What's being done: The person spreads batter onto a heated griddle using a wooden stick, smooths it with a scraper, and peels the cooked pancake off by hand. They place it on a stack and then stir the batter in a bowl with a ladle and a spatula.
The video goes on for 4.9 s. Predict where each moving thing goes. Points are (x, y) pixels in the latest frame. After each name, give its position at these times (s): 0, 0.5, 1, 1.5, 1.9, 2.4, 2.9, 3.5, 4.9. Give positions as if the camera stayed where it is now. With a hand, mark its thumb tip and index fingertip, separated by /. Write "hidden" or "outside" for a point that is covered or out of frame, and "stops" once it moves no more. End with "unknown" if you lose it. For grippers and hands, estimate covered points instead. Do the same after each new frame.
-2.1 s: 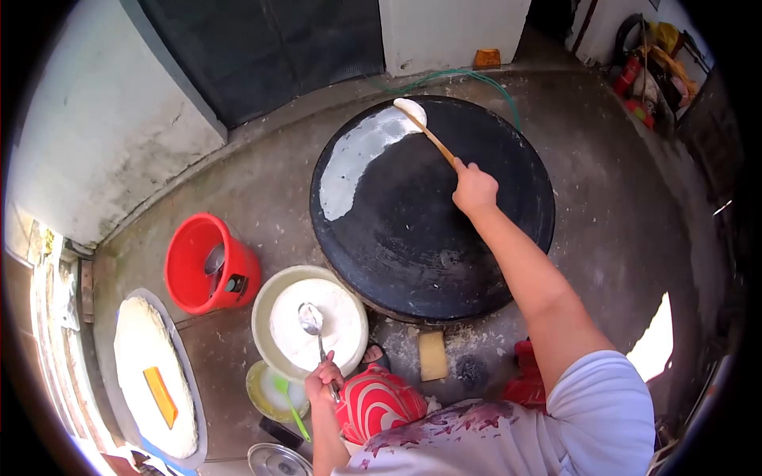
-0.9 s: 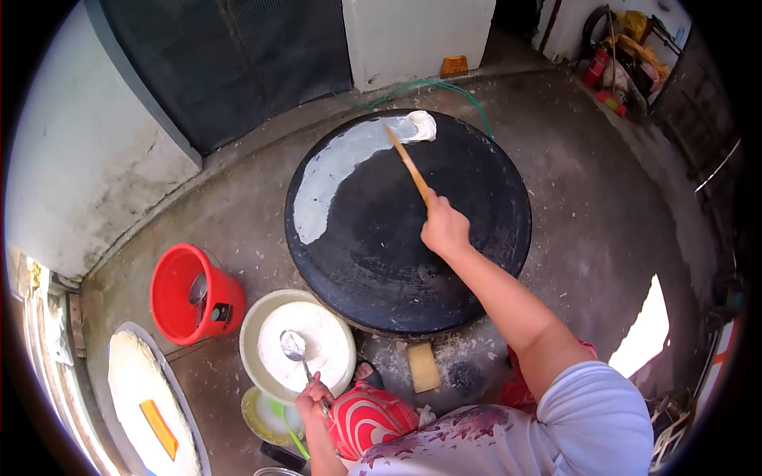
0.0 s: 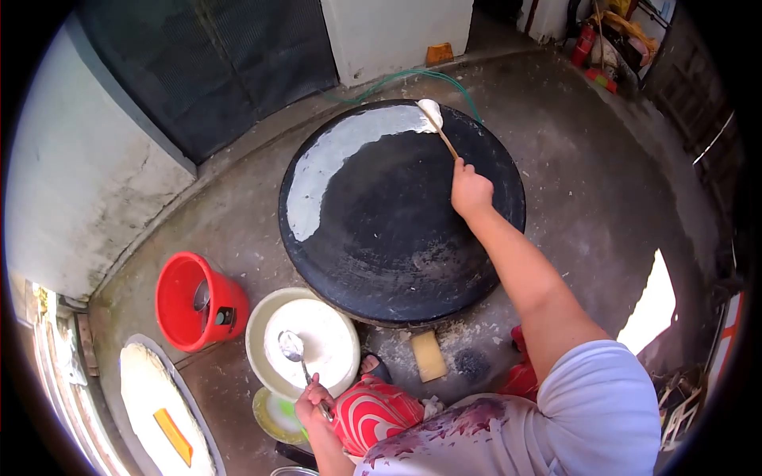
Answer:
long flat wooden stick: (446, 142) (481, 145) (470, 154) (471, 160) (444, 162) (418, 191) (447, 182) (401, 226) (366, 293)
metal ladle: (305, 370) (270, 372) (306, 363) (300, 364) (295, 368) (294, 369) (293, 373) (293, 375) hidden
left hand: (307, 385)/(312, 376) (277, 391)/(279, 383) (309, 377)/(315, 364) (305, 381)/(311, 369) (300, 384)/(310, 372) (297, 384)/(307, 372) stops
right hand: (460, 184)/(464, 161) (505, 180)/(499, 166) (491, 173)/(482, 167) (498, 187)/(492, 178) (467, 188)/(462, 180) (442, 211)/(435, 202) (474, 211)/(469, 202) (437, 238)/(427, 231) (398, 341)/(397, 312)

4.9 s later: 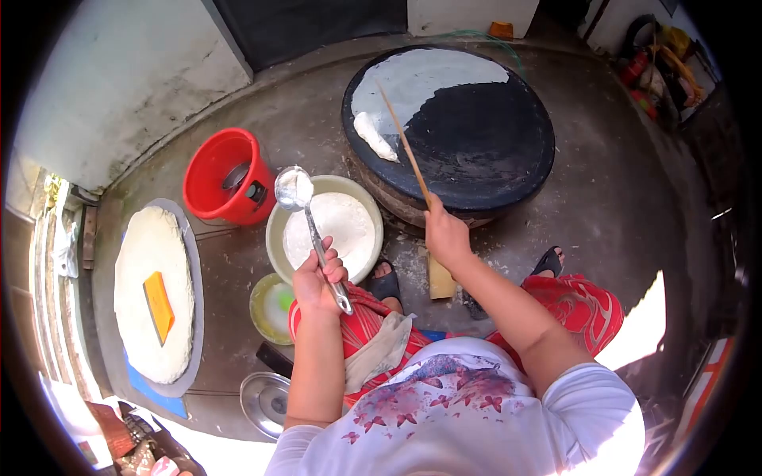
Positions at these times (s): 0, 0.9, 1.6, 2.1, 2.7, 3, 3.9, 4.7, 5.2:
long flat wooden stick: (414, 167) (388, 197) (426, 208) (417, 205) (486, 198) (508, 197) (541, 180) (550, 137) (537, 116)
metal ladle: hidden (307, 243) (311, 243) (318, 243) (323, 238) (327, 237) (348, 223) (364, 206) (371, 195)
right hand: (431, 222)/(437, 192) (389, 247)/(399, 208) (416, 264)/(434, 225) (425, 261)/(430, 223) (488, 258)/(494, 222) (508, 245)/(515, 215) (548, 213)/(549, 196) (571, 167)/(565, 152) (558, 144)/(550, 130)

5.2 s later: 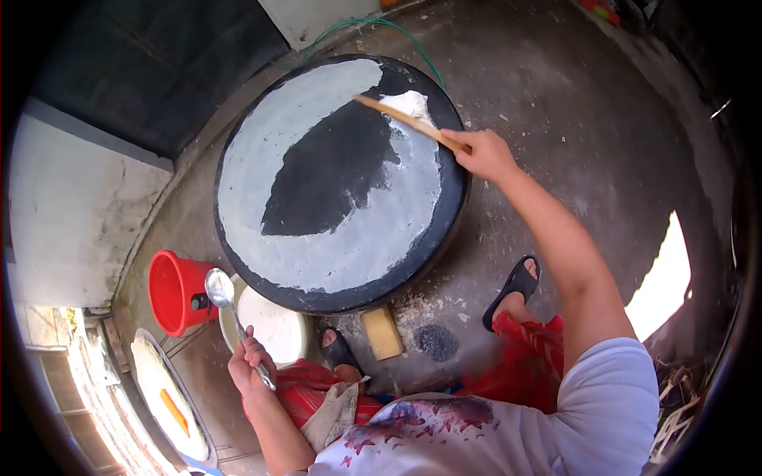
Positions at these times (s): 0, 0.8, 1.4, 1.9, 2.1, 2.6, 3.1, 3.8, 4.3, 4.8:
long flat wooden stick: (419, 125) (384, 76) (407, 110) (414, 146) (360, 148) (371, 175) (343, 190) (318, 242) (316, 246) (348, 211)
metal ladle: (240, 328) (240, 320) (235, 337) (228, 352) (228, 354) (227, 357) (228, 358) stops
left hand: (238, 339)/(247, 327) (239, 335)/(249, 321) (236, 352)/(243, 340) (229, 363)/(237, 352) (228, 366)/(235, 355) stops
right hand: (465, 153)/(446, 137) (428, 94)/(414, 81) (426, 130)/(418, 122) (432, 167)/(427, 157) (385, 174)/(380, 166) (399, 203)/(395, 190) (368, 210)/(363, 199) (350, 243)/(344, 235) (364, 281)/(343, 261) (390, 255)/(378, 231)

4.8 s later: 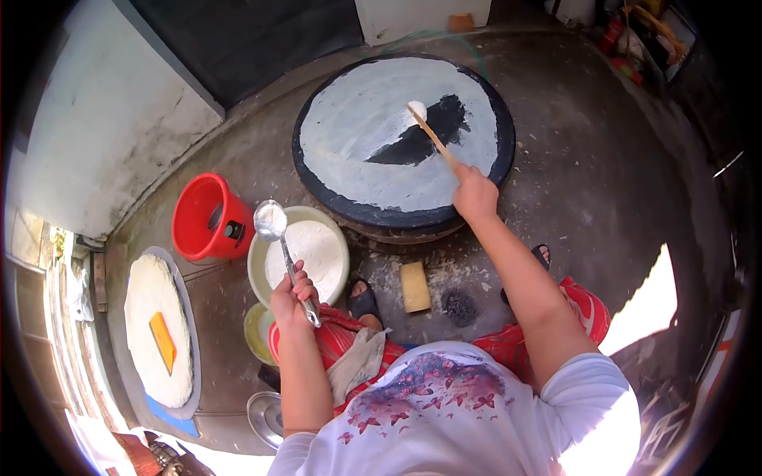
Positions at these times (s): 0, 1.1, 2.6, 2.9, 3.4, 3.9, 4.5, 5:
long flat wooden stick: (441, 146) (487, 141) (446, 176) (456, 184) (460, 182) (444, 190) (495, 170) (478, 194)
metal ladle: (289, 263) (294, 258) (295, 259) (293, 262) (294, 263) (293, 261) (298, 261) (305, 255)
right hand: (464, 185)/(459, 166) (499, 181)/(502, 167) (463, 191)/(456, 183) (480, 199)/(470, 183) (478, 223)/(474, 196) (472, 232)/(471, 208) (512, 194)/(508, 184) (500, 213)/(495, 204)

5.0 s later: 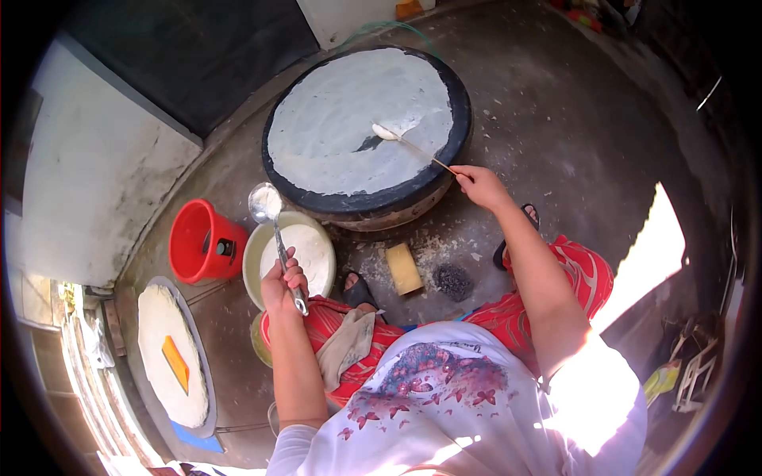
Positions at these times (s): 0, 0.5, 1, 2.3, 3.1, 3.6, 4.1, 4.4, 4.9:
long flat wooden stick: (436, 161) (445, 163) (414, 182) (385, 229) (452, 145) (450, 142) (372, 179) (363, 177) (371, 156)
metal ladle: (281, 248) (296, 234) (335, 205) (267, 285) (292, 286) stops
left hand: (276, 259)/(289, 249) (289, 255)/(305, 246) (334, 224)/(344, 227) (255, 295)/(268, 291) (255, 334)/(260, 324) (263, 328)/(258, 312) (270, 325)/(257, 310) unknown
right hand: (461, 174)/(455, 167) (465, 188)/(460, 180) (438, 211)/(432, 200) (424, 263)/(416, 236) (468, 184)/(469, 162) (470, 172)/(465, 162) (412, 202)/(400, 196) (407, 203)/(399, 190) (404, 186)/(398, 170)

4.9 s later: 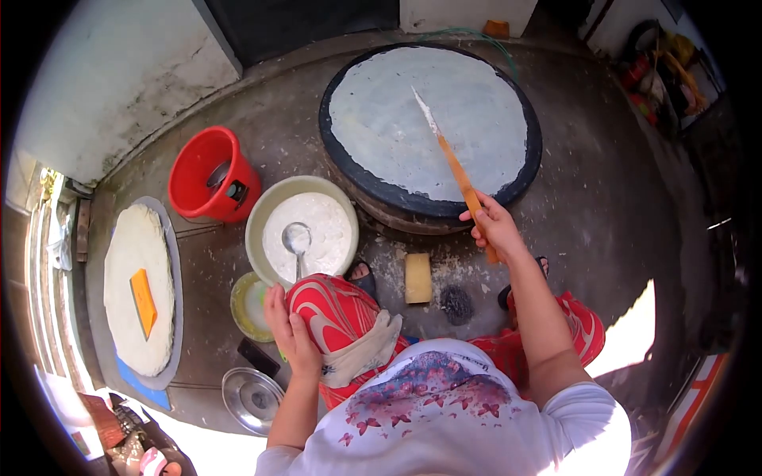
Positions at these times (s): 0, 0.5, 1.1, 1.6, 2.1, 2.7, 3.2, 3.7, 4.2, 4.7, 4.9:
long flat wooden stick: (455, 165) (432, 127) (414, 111) (400, 113) (403, 122) (421, 148) (433, 143) (416, 193) (480, 195) (468, 212) (480, 215)
right hand: (477, 210)/(473, 190) (450, 149)/(443, 139) (430, 134)/(423, 126) (419, 139)/(413, 134) (424, 143)/(416, 136) (441, 177)/(436, 162) (453, 188)/(448, 170) (452, 232)/(444, 216) (497, 247)/(494, 232) (482, 264)/(481, 245) (501, 269)/(501, 249)

